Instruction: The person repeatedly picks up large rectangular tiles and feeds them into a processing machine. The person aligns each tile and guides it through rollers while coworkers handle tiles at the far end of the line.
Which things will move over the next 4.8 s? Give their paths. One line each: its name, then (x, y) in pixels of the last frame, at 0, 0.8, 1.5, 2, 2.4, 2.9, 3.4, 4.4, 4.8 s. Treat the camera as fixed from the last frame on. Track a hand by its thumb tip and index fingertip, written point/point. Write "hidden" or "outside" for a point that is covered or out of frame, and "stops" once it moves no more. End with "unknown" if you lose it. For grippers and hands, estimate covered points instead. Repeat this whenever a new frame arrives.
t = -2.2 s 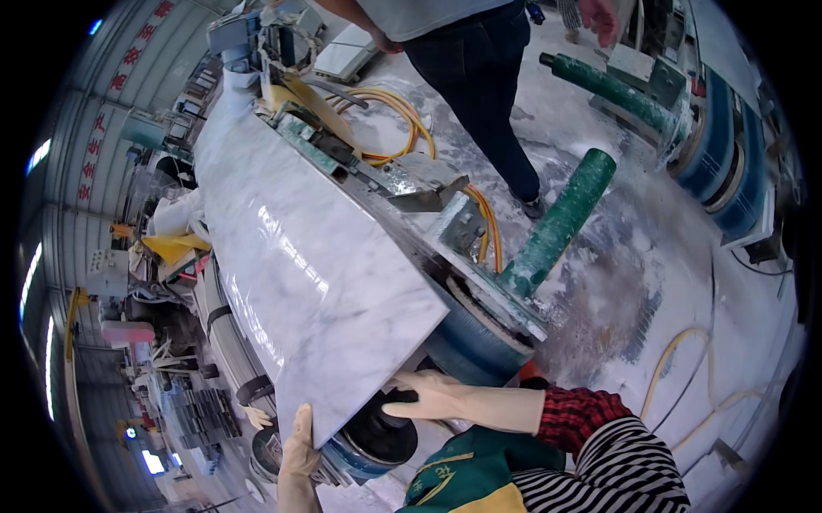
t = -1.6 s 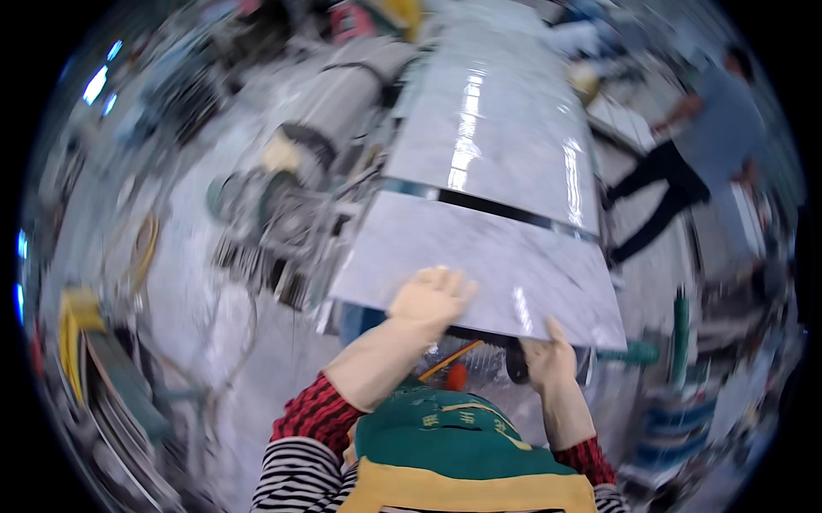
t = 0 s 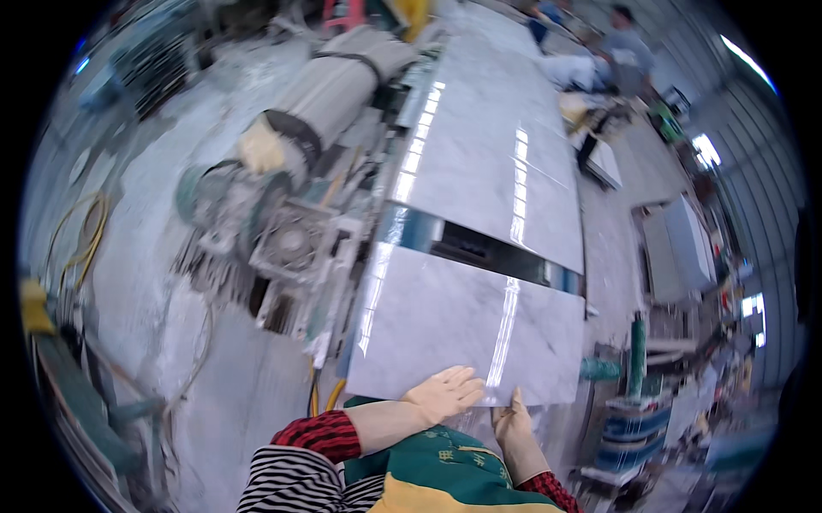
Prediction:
white marble tile: (469, 331) (500, 342) (604, 397) (599, 438) (603, 438) (620, 449) (634, 443) (648, 433) (651, 430)
left hand: (460, 401)/(479, 390) (447, 286)/(434, 268) (607, 372)/(593, 369) (613, 410)/(595, 404) (604, 405)/(586, 400) (596, 425)/(582, 429) (624, 416)/(612, 421) (638, 409)/(629, 415) (635, 408)/(626, 413)
right hand: (517, 390)/(509, 387) (451, 389)/(438, 386) (609, 435)/(603, 432) (615, 464)/(601, 466) (548, 487)/(548, 482) (574, 497)/(557, 490) (606, 484)/(594, 480) (629, 464)/(615, 467) (632, 463)/(624, 461)

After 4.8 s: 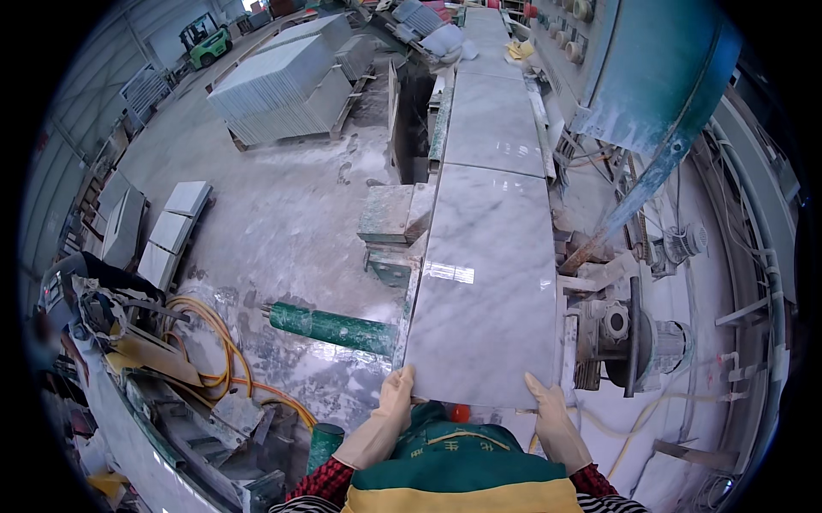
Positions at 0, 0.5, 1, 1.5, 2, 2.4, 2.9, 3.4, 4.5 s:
left hand: (410, 365)/(420, 371) (411, 357)/(419, 368) (416, 354)/(424, 364) (426, 385)/(434, 391) (461, 363)/(468, 375) (391, 391)/(401, 396) (365, 419)/(375, 417) (293, 501)/(299, 492) outside
right hand: (529, 378)/(524, 374) (539, 393)/(527, 364) (534, 385)/(530, 386) (538, 376)/(530, 375) (554, 387)/(547, 401) (458, 365)/(463, 348) (438, 354)/(434, 326) (541, 403)/(548, 384) (526, 438)/(523, 434)

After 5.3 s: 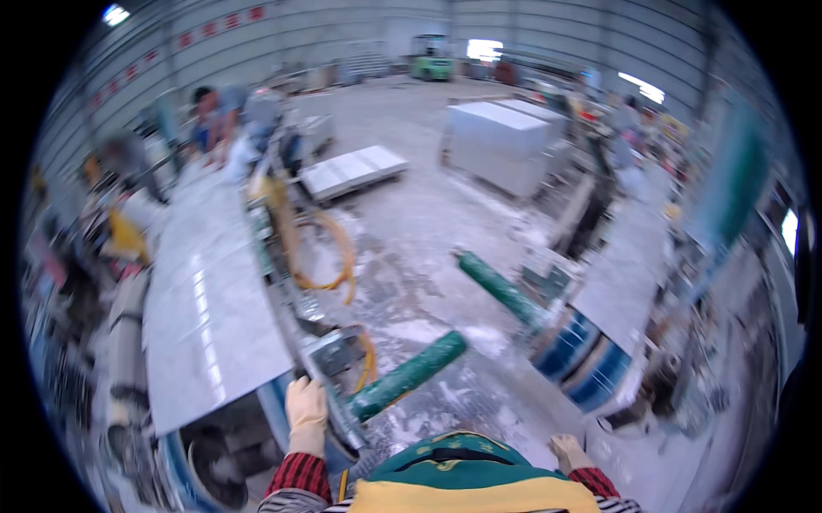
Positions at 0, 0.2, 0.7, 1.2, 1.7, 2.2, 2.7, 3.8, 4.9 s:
left hand: (322, 390)/(319, 390) (328, 389)/(324, 391) (328, 390)/(325, 389) (329, 397)/(326, 396) (293, 492)/(287, 489) (292, 512)/(292, 506) outside (192, 442)/(180, 426) (196, 448)/(185, 433)
right hand: (549, 447)/(550, 442) (551, 438)/(550, 434) (539, 417)/(538, 414) (463, 387)/(459, 379) (438, 408)/(433, 400) (495, 457)/(491, 449) (410, 429)/(415, 411) (289, 384)/(283, 367) (296, 388)/(290, 373)

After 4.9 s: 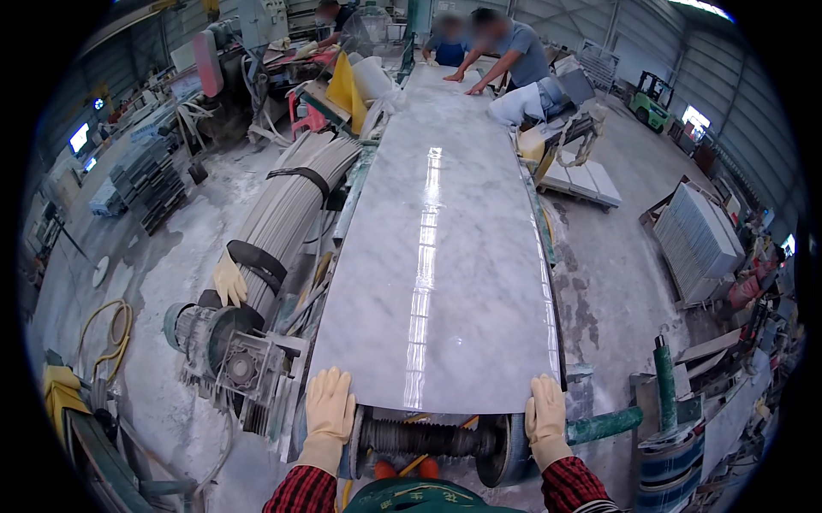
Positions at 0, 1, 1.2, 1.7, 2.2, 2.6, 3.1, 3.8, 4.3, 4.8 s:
left hand: (352, 399)/(346, 375) (351, 403)/(345, 380) (349, 404)/(344, 381) (343, 403)/(338, 380) (335, 402)/(332, 381) (330, 402)/(329, 381) (332, 405)/(329, 386) (331, 410)/(329, 390) (333, 413)/(329, 393) (336, 415)/(330, 395)
right hand: (533, 400)/(536, 383) (531, 405)/(536, 388) (532, 406)/(537, 388) (529, 408)/(534, 391) (527, 410)/(534, 398) (532, 412)/(537, 403) (530, 415)/(536, 405) (531, 418)/(536, 410) stops

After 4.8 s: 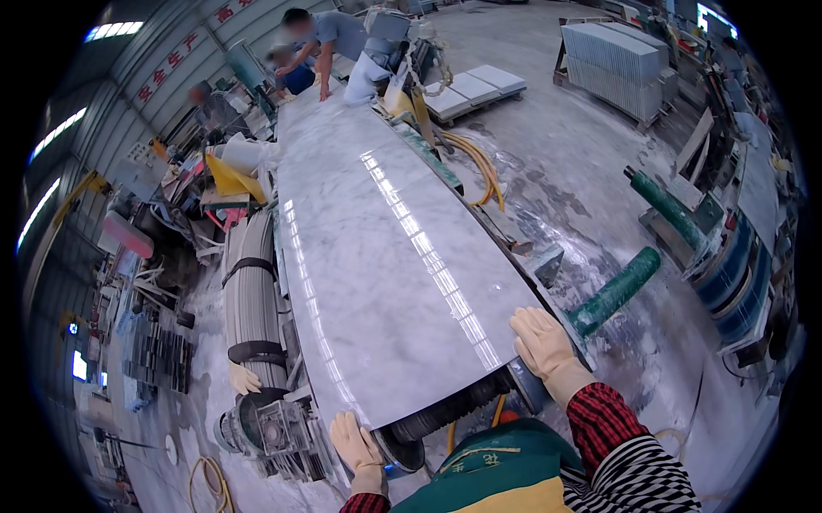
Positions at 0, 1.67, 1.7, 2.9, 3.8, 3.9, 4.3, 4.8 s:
left hand: (365, 429)/(351, 415) (370, 436)/(355, 422) (370, 436)/(355, 423) (374, 439)/(358, 425) (377, 440)/(361, 426) stops
right hand: (519, 339)/(516, 324) (526, 347)/(524, 332) (527, 347)/(524, 332) (531, 350)/(527, 332) (534, 353)/(530, 336) stops

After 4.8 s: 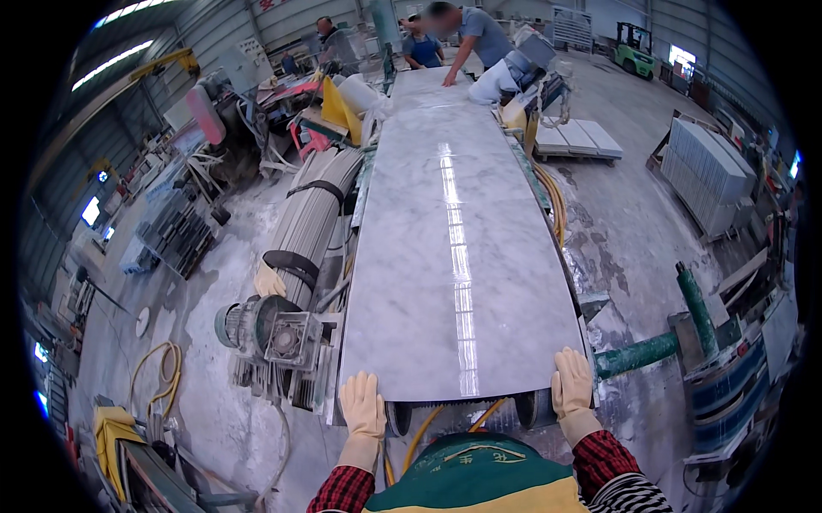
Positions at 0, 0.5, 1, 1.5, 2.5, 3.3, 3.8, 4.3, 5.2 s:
white marble tile: (461, 333) (461, 333) (461, 333) (461, 333) (462, 345) (445, 303) (439, 316) (462, 342) (469, 323)
left hand: (380, 397)/(372, 377) (381, 399)/(373, 379) (442, 409)/(444, 377) (453, 389)/(455, 369) (477, 397)/(488, 375) (400, 370)/(445, 343) (411, 374)/(443, 349) (454, 386)/(473, 364) (401, 421)/(406, 405)
right hand: (557, 374)/(560, 357) (558, 377)/(561, 359) (564, 377)/(564, 360) (575, 387)/(574, 367) (584, 395)/(581, 383) (596, 433)/(597, 424) (569, 416)/(565, 404) (451, 396)/(450, 387) (549, 357)/(548, 355)

